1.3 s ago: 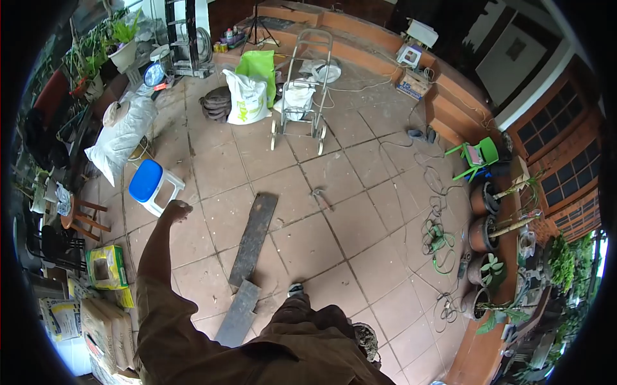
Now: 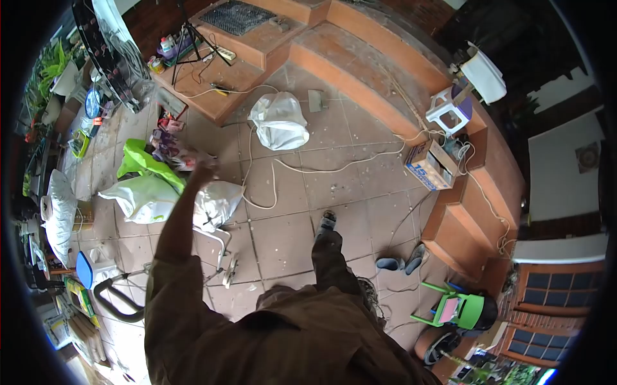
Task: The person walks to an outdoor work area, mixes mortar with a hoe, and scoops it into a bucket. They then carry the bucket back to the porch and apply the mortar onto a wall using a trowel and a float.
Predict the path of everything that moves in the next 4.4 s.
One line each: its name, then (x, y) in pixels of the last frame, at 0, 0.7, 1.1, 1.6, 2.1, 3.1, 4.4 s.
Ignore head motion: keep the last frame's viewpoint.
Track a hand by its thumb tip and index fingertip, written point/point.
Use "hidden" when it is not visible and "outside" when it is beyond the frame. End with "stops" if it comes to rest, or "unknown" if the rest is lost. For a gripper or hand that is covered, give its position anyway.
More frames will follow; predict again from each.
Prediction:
bucket full of mortar: (366, 295) (410, 138) (408, 87) (402, 39) (385, 9) outside outside
left hand: (218, 173)/(219, 171) (254, 24)/(249, 28) outside outside outside outside outside
right hand: (379, 304)/(375, 308) (423, 121)/(422, 123) (418, 69)/(418, 70) (403, 14)/(404, 14) outside outside outside

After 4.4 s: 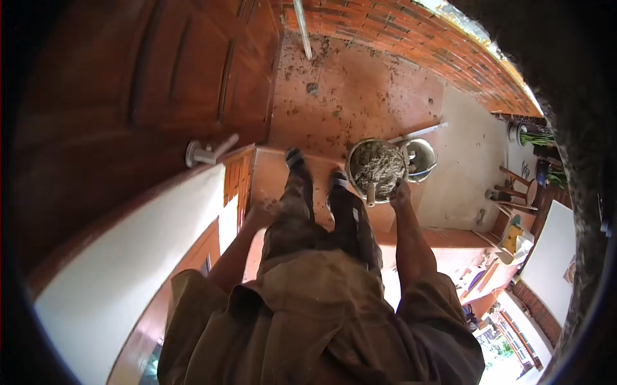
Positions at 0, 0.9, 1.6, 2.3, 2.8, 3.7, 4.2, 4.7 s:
bucket full of mortar: (376, 169) (345, 124) (345, 124) (345, 124) (345, 124) (345, 124) (345, 124) hidden
wooden-handled trowel: (372, 187) hidden (339, 141) (339, 141) (345, 131) (351, 135) (358, 137) (438, 139)
rectangular plastering float: hidden (407, 144) (409, 149) (332, 128) (322, 127) (331, 121) (353, 111) (382, 86)
left hand: (277, 212)/(274, 206) (315, 190)/(304, 180) (383, 150)/(377, 142) (311, 149)/(316, 148) (304, 147)/(309, 147) (313, 137)/(317, 138) (344, 124)/(350, 125) (359, 94)/(372, 94)
right hand: (398, 178)/(398, 183) (339, 142)/(343, 136) (416, 154)/(418, 152) (367, 148)/(362, 148) (341, 140)/(346, 142) (351, 146)/(353, 148) (352, 158)/(363, 149) (418, 207)/(423, 191)

